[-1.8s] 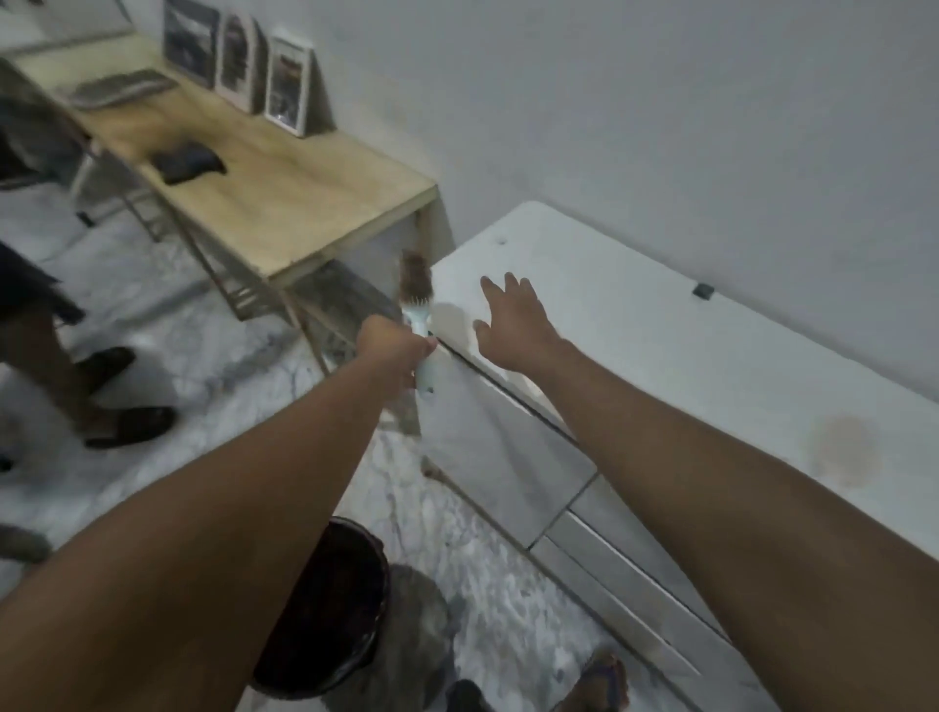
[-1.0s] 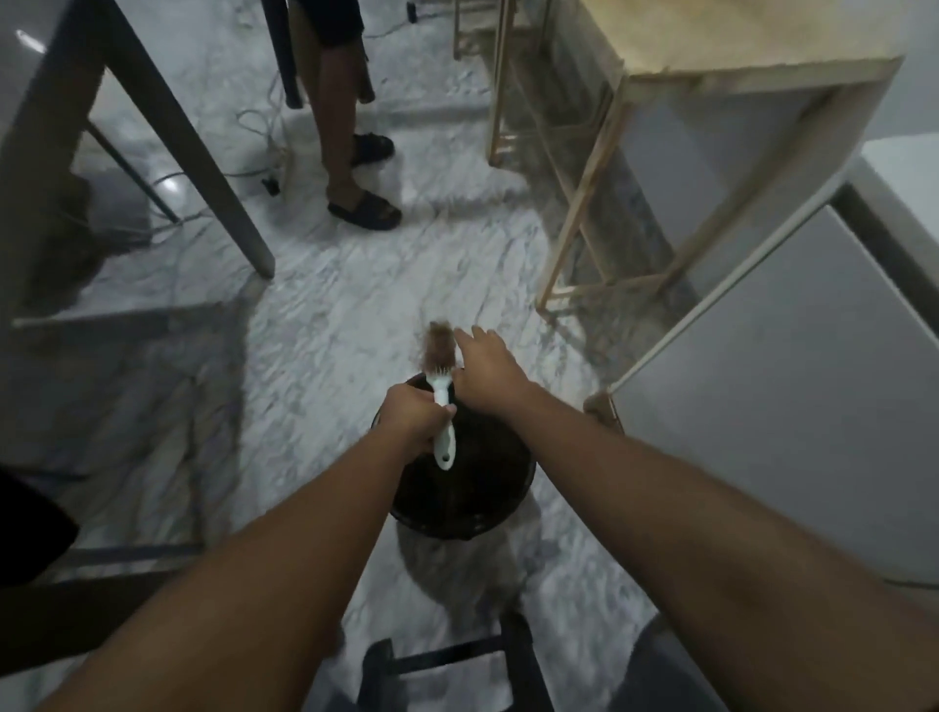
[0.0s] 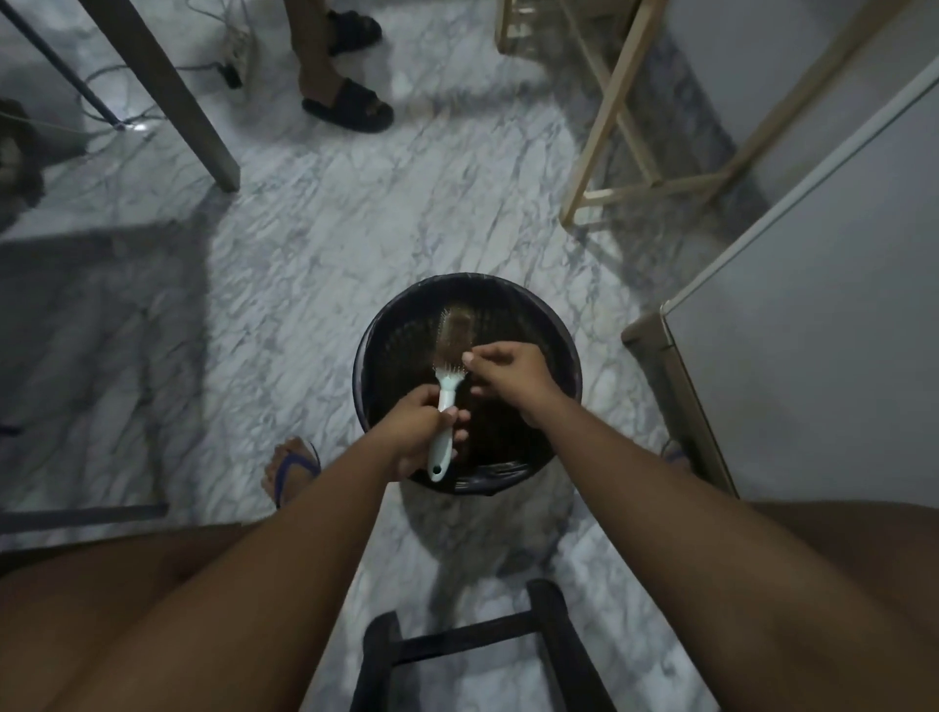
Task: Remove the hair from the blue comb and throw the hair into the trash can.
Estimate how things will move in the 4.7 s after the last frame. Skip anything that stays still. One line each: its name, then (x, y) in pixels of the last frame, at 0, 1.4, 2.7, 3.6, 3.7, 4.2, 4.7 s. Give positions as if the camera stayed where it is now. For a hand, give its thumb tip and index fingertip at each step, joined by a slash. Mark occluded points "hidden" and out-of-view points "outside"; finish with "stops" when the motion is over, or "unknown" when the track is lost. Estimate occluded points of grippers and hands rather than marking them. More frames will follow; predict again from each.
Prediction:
light blue hairbrush: (448, 391) (441, 372) (446, 375) (440, 375) (432, 378) (435, 374) (444, 371)
clump of brown hair: (455, 336) (446, 326) (453, 325) (440, 326) (423, 333) (431, 323) (448, 316)
left hand: (453, 412)/(458, 400) (447, 388)/(457, 385) (450, 391)/(460, 387) (445, 388)/(456, 388) (439, 389)/(450, 393) (440, 389)/(447, 383) (448, 387)/(456, 379)
right hand: (470, 360)/(472, 359) (488, 331)/(478, 342) (501, 336)/(499, 341) (491, 341)/(487, 344) (500, 329)/(495, 332) (501, 393)/(527, 350) (483, 338)/(475, 346)

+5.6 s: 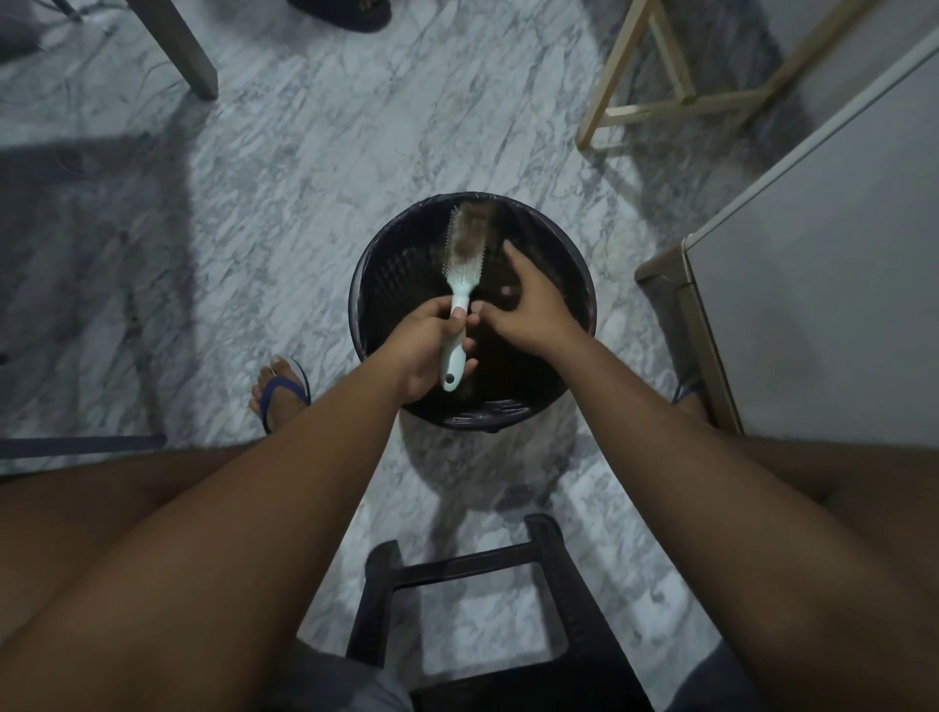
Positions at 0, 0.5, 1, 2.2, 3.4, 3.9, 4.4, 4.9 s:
light blue hairbrush: (461, 295) (472, 298) (422, 317) (437, 297) (454, 295) (460, 306) (458, 297) (480, 306)
clump of brown hair: (471, 232) (486, 234) (432, 260) (428, 221) (463, 212) (493, 230) (479, 211) (514, 219)
left hand: (466, 315)/(474, 306) (474, 317)/(485, 308) (426, 332)/(440, 331) (438, 314)/(450, 306) (459, 320)/(467, 301) (463, 328)/(476, 316) (462, 322)/(472, 303) (478, 336)/(491, 316)
right hand: (469, 310)/(499, 248) (497, 269)/(497, 284) (567, 191)/(552, 209) (551, 250)/(550, 242) (534, 282)/(538, 253) (523, 234)/(519, 245) (515, 274)/(532, 253) (523, 220)/(522, 221)

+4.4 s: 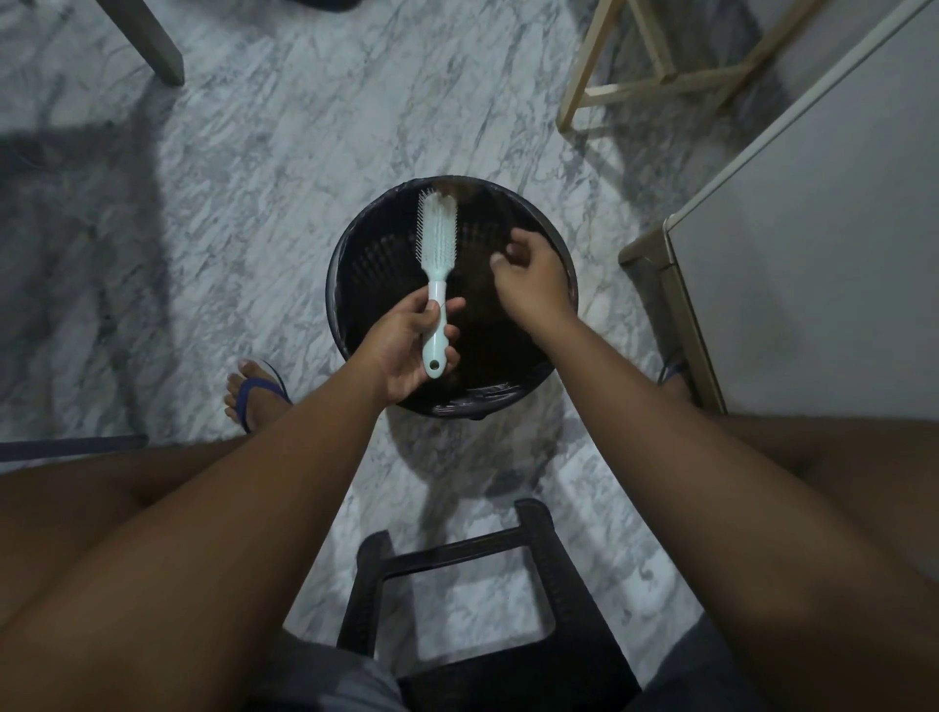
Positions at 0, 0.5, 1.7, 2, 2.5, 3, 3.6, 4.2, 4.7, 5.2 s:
light blue hairbrush: (437, 283) (460, 292) (453, 294) (436, 297) (446, 300) (448, 303) (445, 295) (460, 305) (455, 287) (443, 293)
clump of brown hair: (455, 194) (491, 201) hidden hidden hidden hidden hidden hidden hidden hidden
left hand: (441, 308)/(451, 289) (458, 322)/(472, 302) (451, 323)/(464, 301) (438, 324)/(450, 305) (446, 329)/(457, 305) (450, 331)/(463, 309) (448, 326)/(457, 303) (460, 338)/(467, 309) (458, 323)/(466, 296) (449, 326)/(456, 300)
right hand: (494, 258)/(511, 236) (500, 202)/(499, 203) (504, 187)/(522, 242) (525, 184)/(531, 245) (470, 219)/(487, 201) (509, 194)/(499, 209) (468, 243)/(472, 262) (468, 206)/(472, 208) (510, 205)/(504, 217) (500, 208)/(496, 217)

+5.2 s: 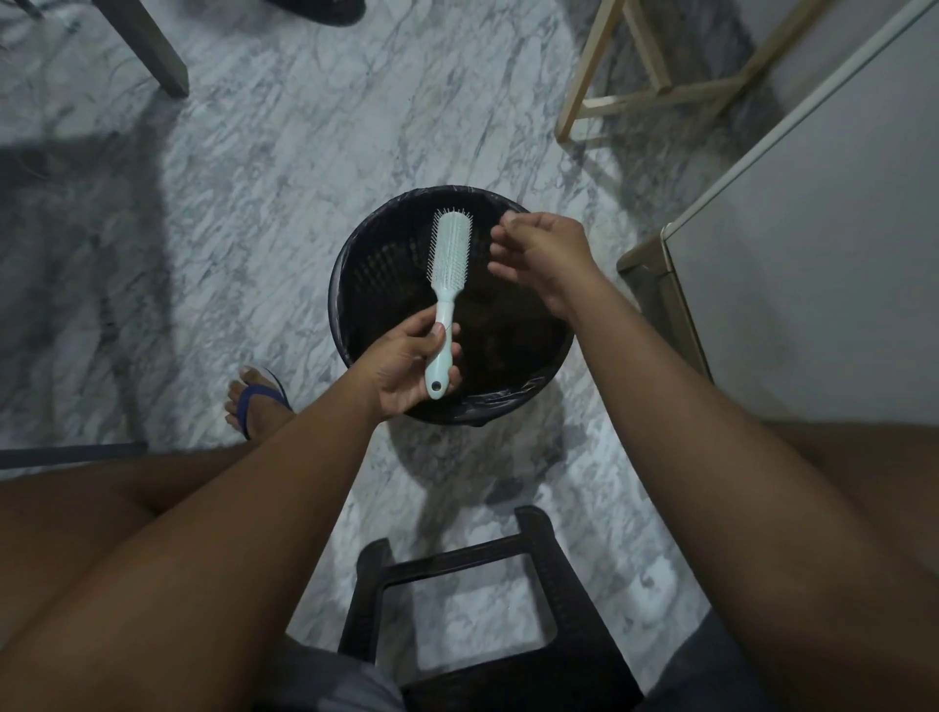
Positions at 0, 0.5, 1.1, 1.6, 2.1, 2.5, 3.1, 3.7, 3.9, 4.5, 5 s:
light blue hairbrush: (445, 301) (442, 299) (449, 302) (454, 309) (450, 313) (460, 304) (454, 322) (451, 312) (453, 305) (458, 308) (466, 313)
left hand: (450, 334)/(457, 309) (449, 327)/(457, 306) (451, 332)/(460, 310) (460, 342)/(466, 316) (452, 341)/(465, 317) (455, 335)/(471, 316) (452, 353)/(461, 328) (453, 341)/(463, 320) (453, 333)/(465, 315) (463, 342)/(469, 318) (464, 351)/(473, 326)
right hand: (500, 218)/(497, 227) (490, 229)/(486, 245) (479, 253)/(480, 261) (473, 244)/(483, 248) (461, 249)/(489, 220) (502, 212)/(496, 223) (465, 228)/(477, 234) (466, 280)/(475, 277) (491, 254)/(484, 263) (472, 245)/(497, 220) (468, 230)/(492, 212)

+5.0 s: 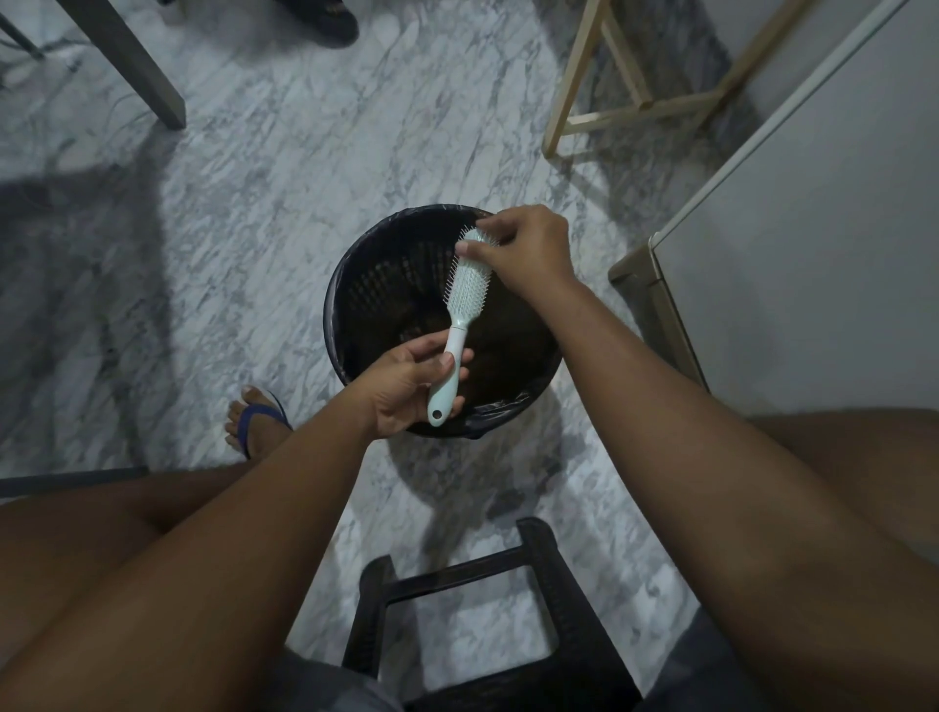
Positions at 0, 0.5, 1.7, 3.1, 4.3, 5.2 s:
light blue hairbrush: (458, 326) (448, 325) (438, 318) (422, 320) (442, 323) (426, 316)
left hand: (457, 364)/(465, 338) (450, 360)/(459, 338) (443, 351)/(449, 330) (426, 351)/(435, 331) (442, 357)/(451, 334) (432, 345)/(443, 327)
right hand: (456, 246)/(479, 228) (484, 250)/(492, 238) (498, 263)/(500, 290) (497, 296)/(482, 268) (454, 246)/(469, 299) (453, 260)/(455, 258)

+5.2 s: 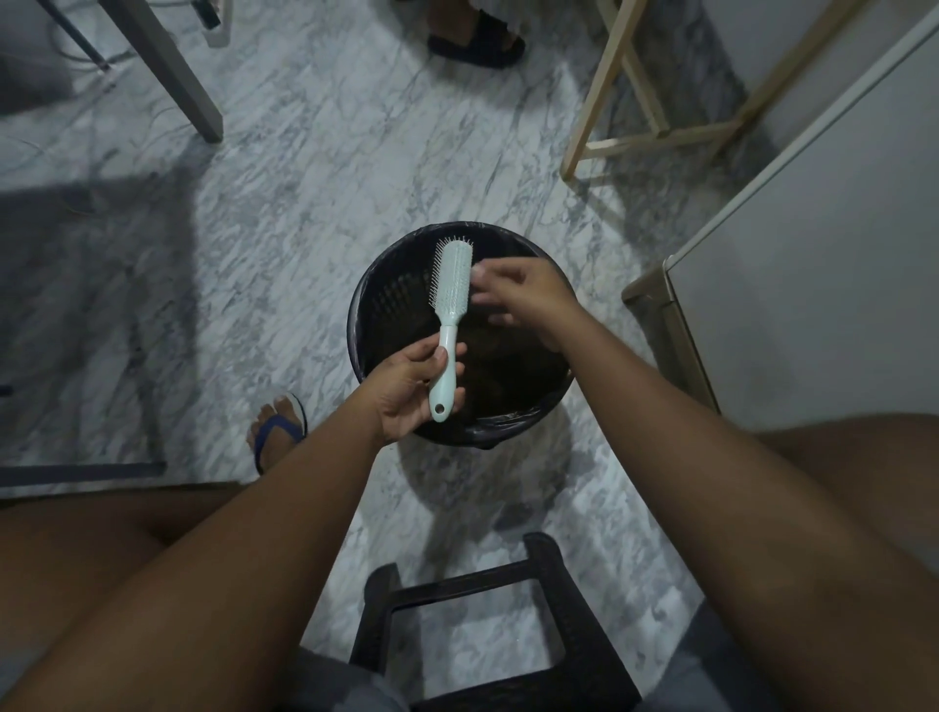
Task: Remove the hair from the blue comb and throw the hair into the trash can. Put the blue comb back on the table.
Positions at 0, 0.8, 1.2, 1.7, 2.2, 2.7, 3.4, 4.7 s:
light blue hairbrush: (448, 327) (468, 336) (469, 342) (443, 327) (442, 332) (459, 366) outside hidden
left hand: (452, 355)/(462, 338) (462, 367)/(477, 348) (470, 377)/(478, 350) (446, 355)/(457, 337) (445, 360)/(458, 346) (465, 381)/(469, 377) (705, 9)/(684, 38) unknown
right hand: (475, 275)/(477, 273) (531, 260)/(504, 246) (467, 260)/(484, 248) (466, 279)/(465, 268) (510, 297)/(503, 284) (474, 368)/(491, 319) outside unknown

